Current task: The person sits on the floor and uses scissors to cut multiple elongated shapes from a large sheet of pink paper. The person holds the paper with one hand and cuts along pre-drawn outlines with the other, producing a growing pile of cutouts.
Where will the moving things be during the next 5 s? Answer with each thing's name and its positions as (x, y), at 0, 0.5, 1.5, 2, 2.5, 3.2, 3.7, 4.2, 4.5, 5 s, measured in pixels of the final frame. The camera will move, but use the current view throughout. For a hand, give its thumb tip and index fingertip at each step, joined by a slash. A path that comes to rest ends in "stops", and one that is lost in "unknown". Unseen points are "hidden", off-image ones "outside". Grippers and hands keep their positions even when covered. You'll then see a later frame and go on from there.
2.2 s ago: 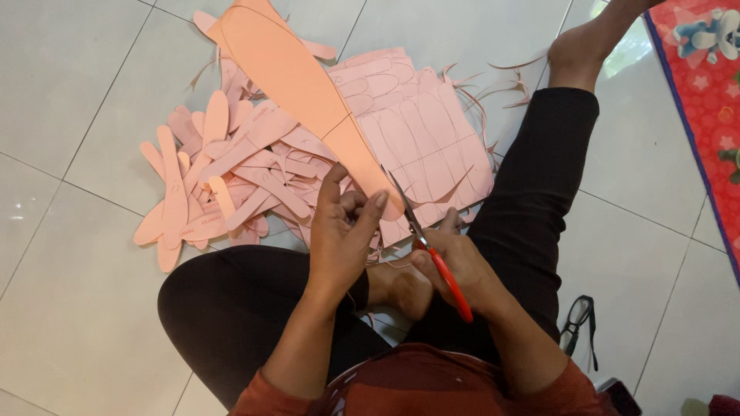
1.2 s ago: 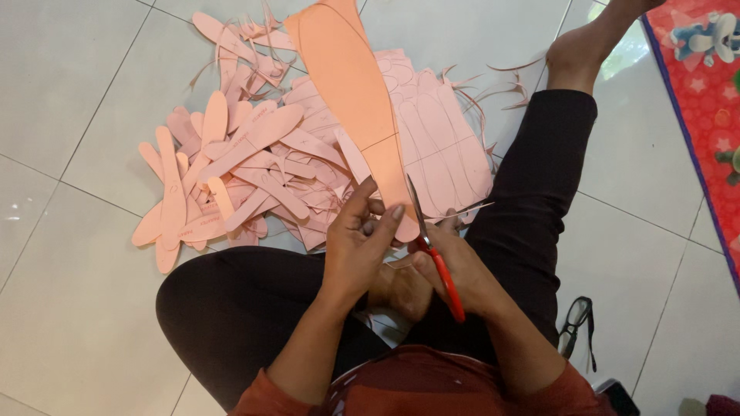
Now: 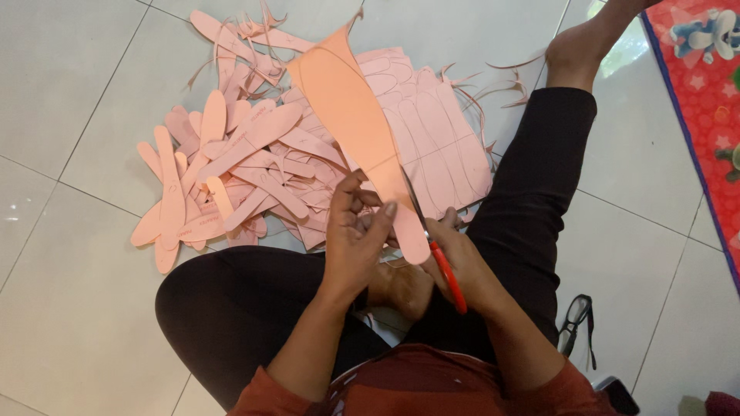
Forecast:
elongated pink paper cutout: (367, 141) (367, 142) (387, 185) (377, 193) (404, 217) (385, 208) (395, 235) (395, 238) (396, 238) (388, 240)
left hand: (390, 208)/(369, 174) (394, 206)/(373, 172) (397, 206)/(379, 175) (374, 185)/(362, 165) (402, 207)/(389, 183) (382, 198)/(381, 183) (397, 206)/(396, 188) (397, 206)/(394, 190) (398, 208)/(396, 188) (377, 192)/(378, 181)
right hand: (410, 249)/(403, 225) (414, 243)/(403, 228) (409, 251)/(409, 226) (406, 256)/(414, 248) (408, 253)/(408, 224) (420, 245)/(414, 239) (415, 248)/(407, 236) (415, 248)/(411, 235) (419, 245)/(414, 238) (418, 248)/(423, 252)

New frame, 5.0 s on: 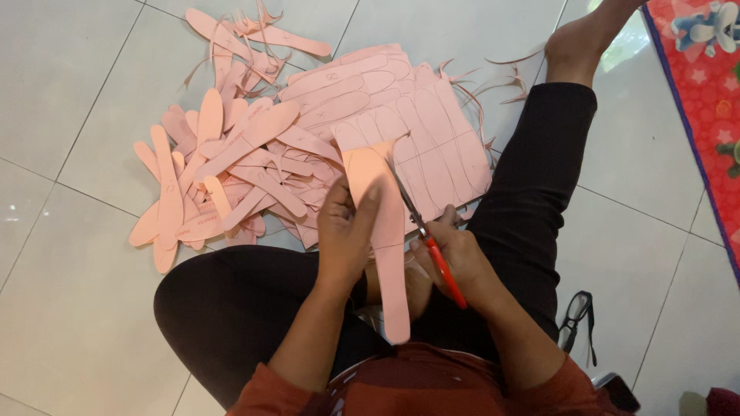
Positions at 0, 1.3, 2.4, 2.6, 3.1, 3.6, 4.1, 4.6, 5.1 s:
red-handled scissors: (422, 229) (430, 228) (429, 226) (430, 223) (433, 228) (430, 230) (430, 213) (432, 216) (420, 226)
elongated pink paper cutout: (386, 238) (387, 261) (381, 271) (379, 274) (370, 276) (359, 275) (339, 231) (328, 220) (302, 209)
left hand: (375, 190)/(376, 178) (394, 203)/(397, 187) (398, 216)/(399, 193) (401, 220)/(402, 196) (400, 226)/(401, 196) (390, 224)/(398, 202) (392, 207)/(402, 200) (390, 201)/(394, 189) (377, 194)/(378, 189)
right hand: (417, 246)/(423, 249) (427, 246)/(426, 251) (424, 238)/(421, 251) (423, 241)/(413, 231) (425, 244)/(422, 241) (428, 245)/(434, 259) (422, 227)/(414, 239) (423, 232)/(418, 237) (411, 240)/(417, 247)

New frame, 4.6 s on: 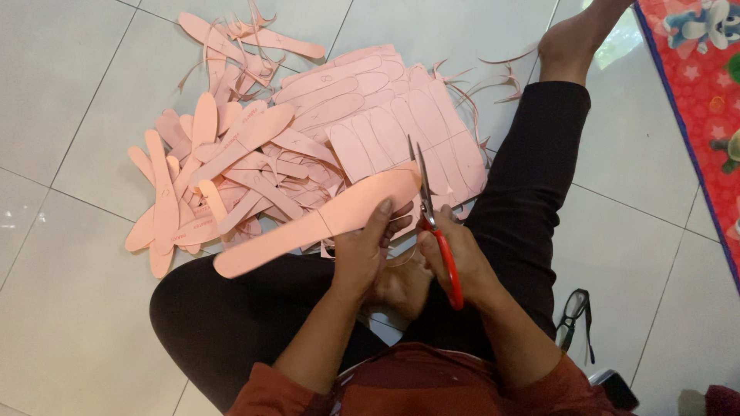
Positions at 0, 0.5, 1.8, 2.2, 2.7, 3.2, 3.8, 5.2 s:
red-handled scissors: (429, 216) (417, 226) (419, 234) (416, 237) (417, 232) (416, 232) (414, 221) (427, 205)
elongated pink paper cutout: (325, 222) (299, 211) (292, 185) (284, 176) (308, 146) (310, 139) (314, 134) (274, 135)
pink sheet with drawn outlines: (407, 153) (407, 153) (407, 153) (407, 153) (407, 153) (407, 153) (407, 153) (427, 146)
left hand: (386, 202)/(391, 190) (373, 195)/(375, 189) (376, 200)/(376, 191) (369, 206)/(371, 195) (382, 192)/(369, 184) (381, 193)/(369, 185) (376, 188)/(366, 183) (406, 195)/(364, 172)
right hand: (420, 233)/(415, 237) (409, 241)/(415, 247) (410, 255)/(421, 254) (412, 254)/(428, 268) (405, 249)/(404, 243) (410, 246)/(411, 249) (411, 236)/(419, 249) (419, 216)/(427, 237)

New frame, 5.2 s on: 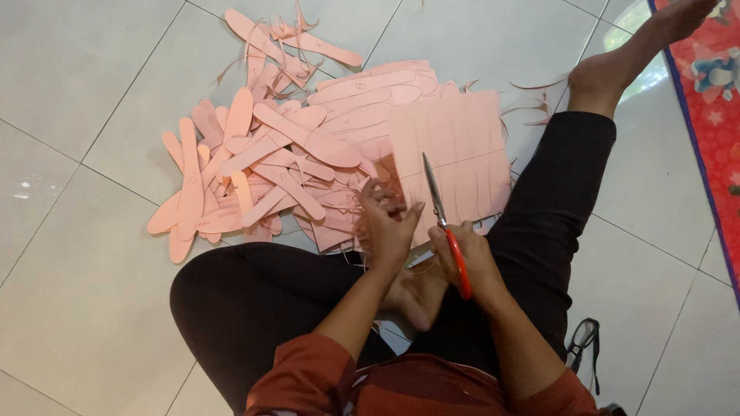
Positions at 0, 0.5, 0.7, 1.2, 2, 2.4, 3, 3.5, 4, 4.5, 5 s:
red-handled scissors: (442, 220) (444, 217) (452, 213) (474, 206) (494, 213) (500, 215) (515, 216) (504, 213) (539, 221) (586, 226) (598, 233)
elongated pink paper cutout: (306, 138) (306, 138) (306, 138) (306, 138) (258, 126) (234, 157) stops
pink sheet with drawn outlines: (449, 162) (448, 163) (415, 140) (439, 126) (479, 126) (479, 121) (489, 128) (458, 145) (523, 123) (602, 106) (614, 106)
pile of pink paper cutouts: (246, 173) (246, 173) (246, 173) (246, 173) (234, 178) (223, 185) stops
stack of pink sheets: (364, 110) (364, 110) (364, 110) (364, 110) (364, 110) (364, 110) (380, 114) (380, 105) (394, 120) (435, 95) (435, 95)
bunch of pink paper scraps: (353, 225) (353, 225) (353, 225) (353, 225) (353, 225) (353, 225) (353, 225) (353, 225) (415, 236) (417, 197) (403, 177)
left hand: (421, 207)/(382, 181) (399, 183)/(400, 193) (357, 176)/(364, 175) (380, 188)/(392, 185) (356, 148)/(332, 124) (388, 155)/(365, 124) (381, 149)/(320, 128) (369, 157)/(341, 126) (417, 200)/(353, 179) (408, 195)/(370, 149) (388, 207)/(379, 176)
right hand: (433, 230)/(438, 251) (437, 229)/(437, 250) (439, 223)/(438, 238) (442, 215)/(445, 216) (468, 207)/(473, 214) (470, 209)/(473, 220) (487, 209)/(490, 218) (472, 213)/(475, 225) (506, 207)/(503, 209) (544, 204)/(545, 206) (560, 204)/(550, 220)

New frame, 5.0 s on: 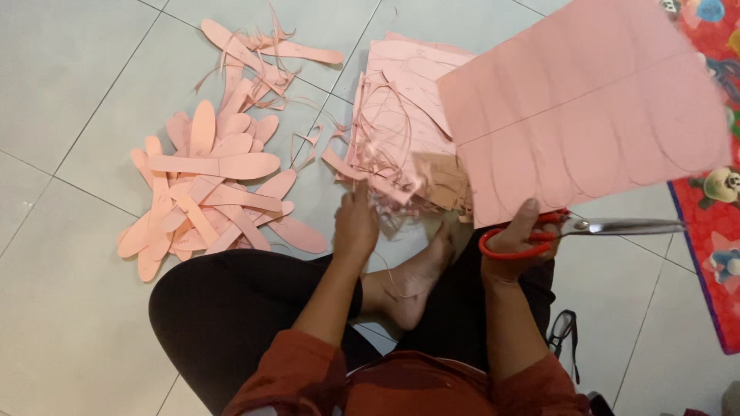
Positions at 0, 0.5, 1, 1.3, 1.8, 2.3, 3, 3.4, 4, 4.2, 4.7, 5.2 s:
red-handled scissors: (572, 228) (583, 240) (552, 238) (534, 232) (579, 239) (537, 231) (422, 244) (411, 259) (411, 251) (411, 250) (414, 252) (415, 256)
pink sheet with drawn outlines: (580, 106) (593, 104) (551, 111) (477, 147) (526, 126) (472, 139) (323, 85) (362, 94) (387, 106) (385, 110) (395, 115) (395, 114)
bunch of pink paper scraps: (382, 179) (367, 118) (356, 127) (356, 127) (356, 127) (356, 127) hidden hidden hidden hidden hidden hidden
elongated pink paper cutout: hidden hidden hidden hidden (382, 157) (226, 165) (256, 184) stops
left hand: (372, 210)/(362, 180) (415, 165)/(381, 121) (444, 138)/(444, 127) (423, 169)/(423, 162) (335, 151)/(360, 149) (270, 180)/(249, 174) (330, 172)/(316, 156) (354, 178)/(342, 165) (362, 197)/(347, 178) stops
right hand: (535, 201)/(527, 217) (542, 209)/(532, 224) (514, 212)/(512, 213) (494, 220)/(491, 212) (529, 217)/(515, 199) (486, 220)/(487, 211) (405, 268)/(399, 256) (396, 288)/(389, 263) (406, 288)/(389, 261) (411, 288)/(392, 260) (410, 282)/(407, 275) (411, 274)/(415, 292)

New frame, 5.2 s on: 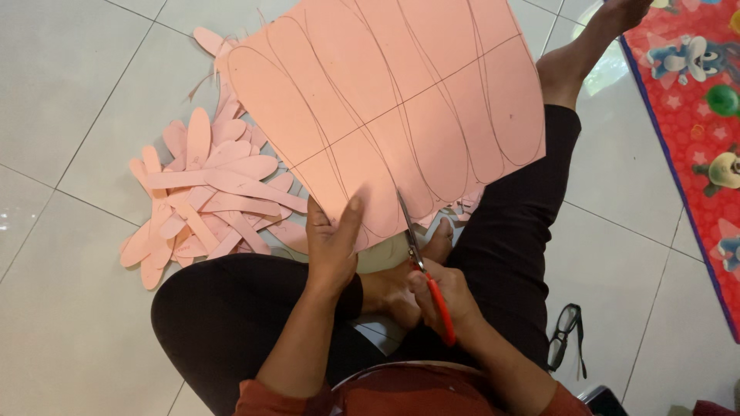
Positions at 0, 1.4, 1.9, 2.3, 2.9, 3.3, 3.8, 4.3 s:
red-handled scissors: (416, 254) (423, 250) (430, 247) (436, 244) (433, 247) (420, 262) stops
pink sheet with drawn outlines: (390, 112) (407, 120) (423, 125) (437, 138) (423, 145) (376, 154) (427, 176) (422, 169)
left hand: (357, 198)/(348, 180) (371, 210)/(362, 188) (376, 212)/(367, 188) (384, 219)/(372, 189) (371, 210)/(361, 185) (348, 206)/(344, 188) (371, 225)/(373, 210) (370, 222)/(369, 206)
right hand: (412, 272)/(417, 290) (423, 264)/(422, 287) (426, 262)/(431, 288) (436, 256)/(429, 280) (428, 263)/(428, 279) (432, 272)/(408, 292) (425, 272)/(418, 295) (417, 268)/(418, 294)

